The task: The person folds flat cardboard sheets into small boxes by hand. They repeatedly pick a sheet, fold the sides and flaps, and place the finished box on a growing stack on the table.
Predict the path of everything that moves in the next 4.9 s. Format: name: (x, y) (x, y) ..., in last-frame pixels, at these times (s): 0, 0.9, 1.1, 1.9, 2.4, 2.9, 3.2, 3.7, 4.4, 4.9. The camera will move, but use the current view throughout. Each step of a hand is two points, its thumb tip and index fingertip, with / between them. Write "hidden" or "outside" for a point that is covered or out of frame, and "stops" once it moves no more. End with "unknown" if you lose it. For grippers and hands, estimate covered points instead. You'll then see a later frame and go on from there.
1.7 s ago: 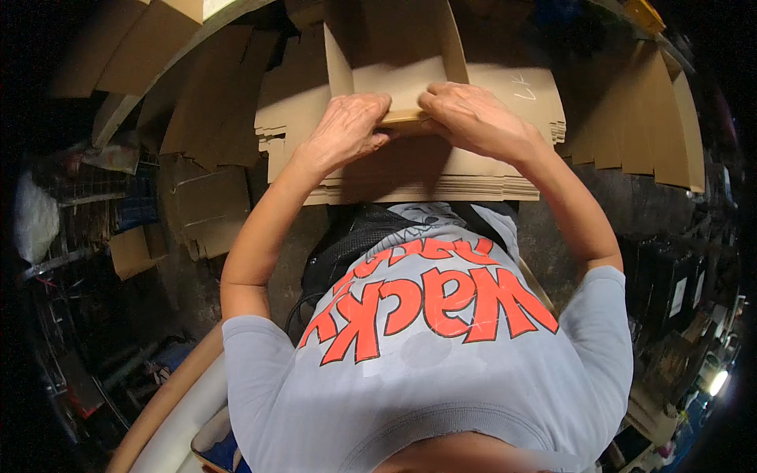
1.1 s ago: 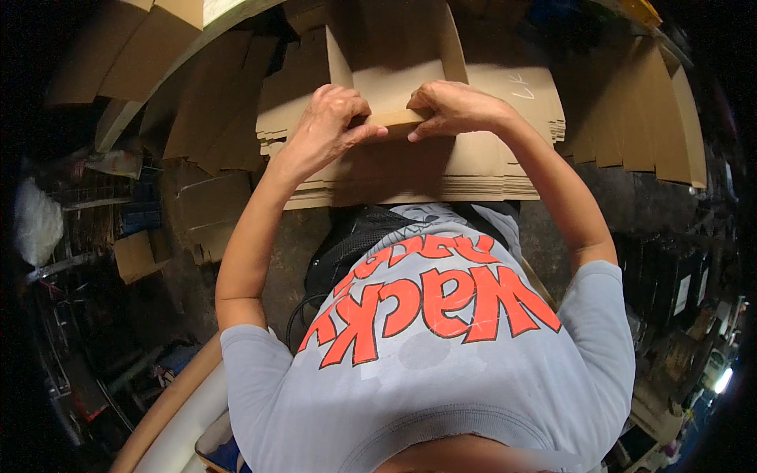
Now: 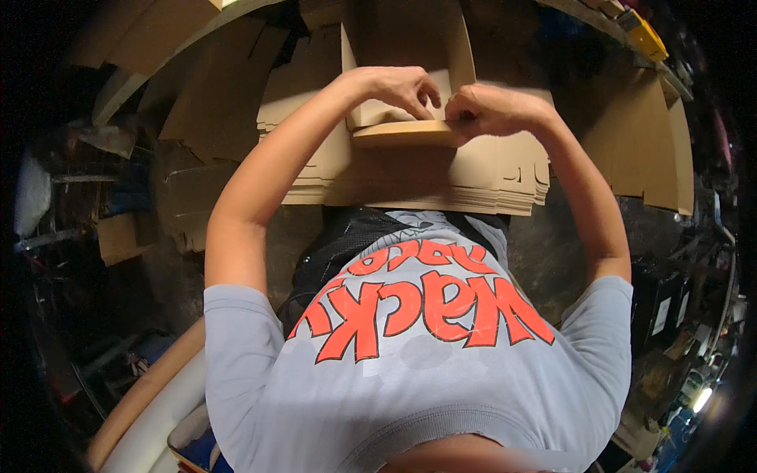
brown cardboard box: (405, 57) (404, 73) (402, 79) (376, 75) (389, 102) (415, 94) (421, 79) (422, 71) stops
left hand: (431, 127)/(430, 110) (421, 136)/(389, 122) (390, 150)/(360, 143) (362, 131)/(350, 131) (365, 101)/(376, 80) (379, 122)/(405, 99) (424, 189)/(420, 147) (349, 103)/(363, 89) (387, 104)/(374, 98) (384, 106)/(378, 97)
right hand: (465, 143)/(458, 127) (458, 145)/(462, 139) (458, 138)/(459, 137) (507, 75)/(516, 77) (475, 54)/(477, 38) (486, 92)/(474, 82) (469, 93)/(473, 89) (469, 97)/(468, 96) (481, 97)/(488, 95) (478, 100)/(482, 97)

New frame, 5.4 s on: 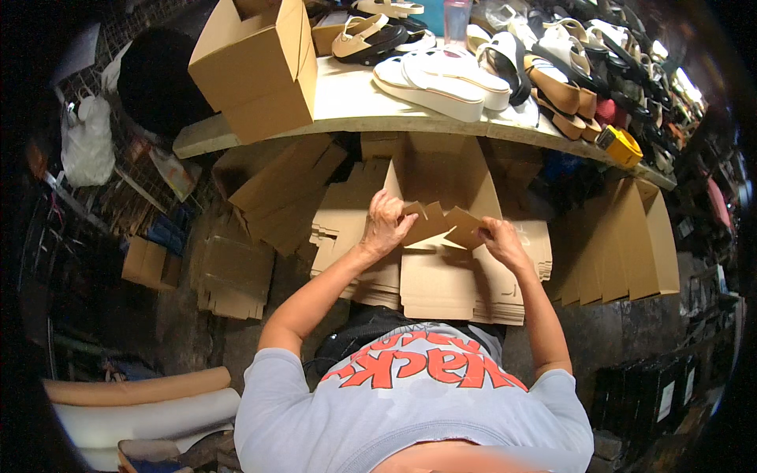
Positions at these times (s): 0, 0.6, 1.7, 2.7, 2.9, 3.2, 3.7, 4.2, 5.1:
brown cardboard box: (440, 207) (441, 208) (439, 216) (443, 218) (445, 218) (444, 217) (446, 222) (451, 218) (447, 213)
left hand: (416, 216)/(401, 217) (413, 221)/(405, 212) (422, 234)/(416, 230) (424, 232)/(428, 219) (426, 232)/(428, 221) (402, 236)/(410, 211) (412, 231)/(411, 217) (433, 233)/(454, 220) (450, 227)/(444, 222)
right hand: (479, 232)/(483, 229) (480, 231)/(481, 227) (470, 235)/(467, 231) (457, 314)/(446, 292) (460, 311)/(448, 290) (461, 312)/(450, 292) (462, 314)/(451, 296) (471, 294)/(468, 284) (465, 219)/(473, 200)

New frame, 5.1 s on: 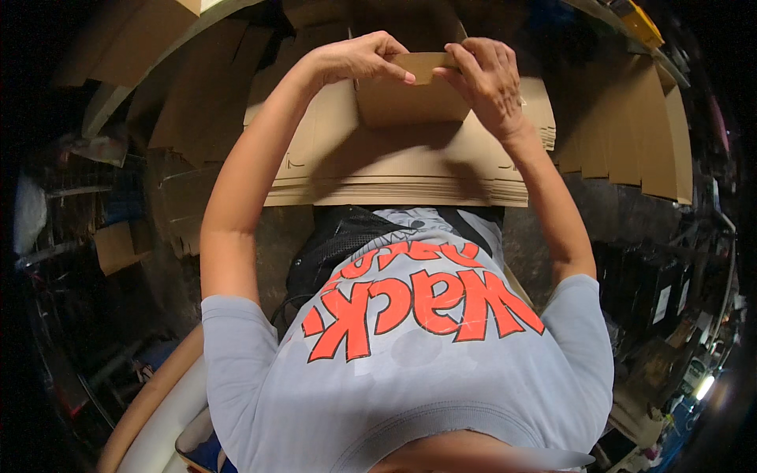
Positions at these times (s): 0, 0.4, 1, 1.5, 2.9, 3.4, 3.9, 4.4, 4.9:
brown cardboard box: (412, 71) (407, 61) (404, 74) (402, 73) (416, 64) (414, 62) (408, 76) (345, 87) (141, 36)
left hand: (419, 90)/(410, 83) (399, 118)/(392, 92) (393, 142)/(374, 128) (388, 138)/(365, 135) (445, 136)/(436, 108) (448, 139)/(432, 110) (406, 145)/(372, 135) (360, 180)/(317, 161) (128, 184)/(116, 168)
right hand: (440, 78)/(449, 51) (439, 105)/(443, 91) (418, 152)/(444, 130) (415, 153)/(435, 130) (465, 149)/(465, 129) (462, 151)/(461, 133) (461, 140)/(464, 135) (450, 113)/(453, 86) (452, 128)/(457, 114)

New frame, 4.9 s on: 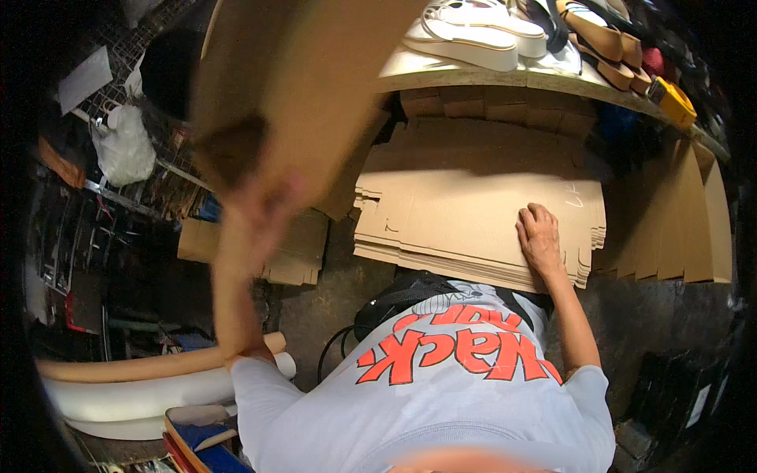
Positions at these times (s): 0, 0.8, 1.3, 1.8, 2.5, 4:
brown cardboard box: (296, 83) outside outside (292, 60) stops
brown cardboard box blank: (473, 189) (473, 189) (473, 189) (473, 189) (484, 194) (492, 203)
left hand: (288, 179)/(277, 166) outside outside unknown
right hand: (520, 224)/(525, 213) (518, 226)/(523, 213) (519, 229)/(523, 215) (498, 257)/(511, 223) (506, 254)/(514, 236) (494, 217)/(506, 209)

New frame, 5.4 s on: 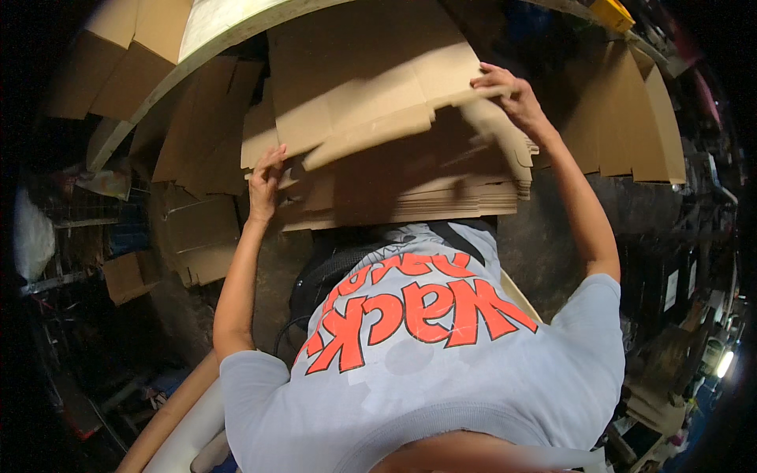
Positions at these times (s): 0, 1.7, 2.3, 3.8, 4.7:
brown cardboard box blank: (373, 83) (359, 81) (359, 74) stops
left hand: (279, 165)/(283, 151) (364, 108)/(356, 112) (358, 126)/(344, 113) (358, 122)/(336, 118) (379, 104)/(357, 108)
right hand: (485, 91)/(474, 82) (416, 105)/(404, 91) (384, 118)/(387, 101) (379, 129)/(381, 106) (428, 104)/(417, 95)

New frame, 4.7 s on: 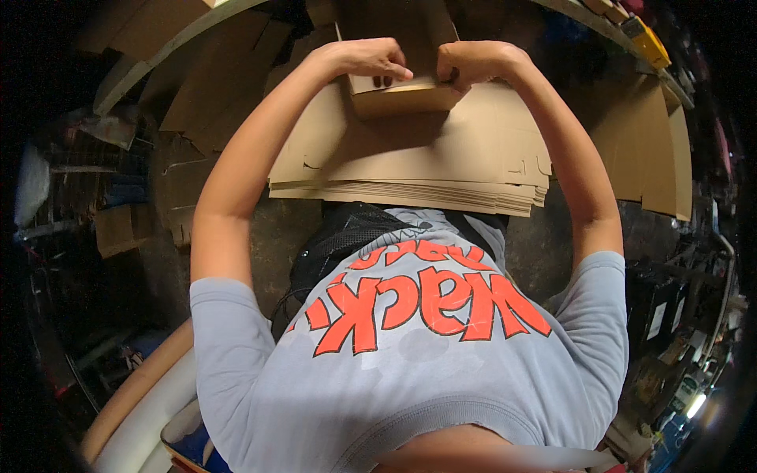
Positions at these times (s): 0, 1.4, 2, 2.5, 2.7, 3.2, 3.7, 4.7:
brown cardboard box blank: (400, 53) (400, 59) (383, 87) (397, 103) (393, 108) (434, 110) (439, 103) (434, 100)
left hand: (416, 85)/(391, 86) (379, 102)/(362, 102) (359, 133)/(344, 132) (358, 70)/(372, 49) (310, 94)/(347, 57) (335, 91)/(370, 69) (407, 110)/(391, 105) (422, 110)/(403, 105)
right hand: (464, 95)/(453, 85) (447, 92)/(443, 87) (486, 67)/(514, 63) (473, 47)/(471, 32) (492, 52)/(480, 29) (506, 90)/(510, 83) (500, 110)/(494, 103) (476, 116)/(465, 106)

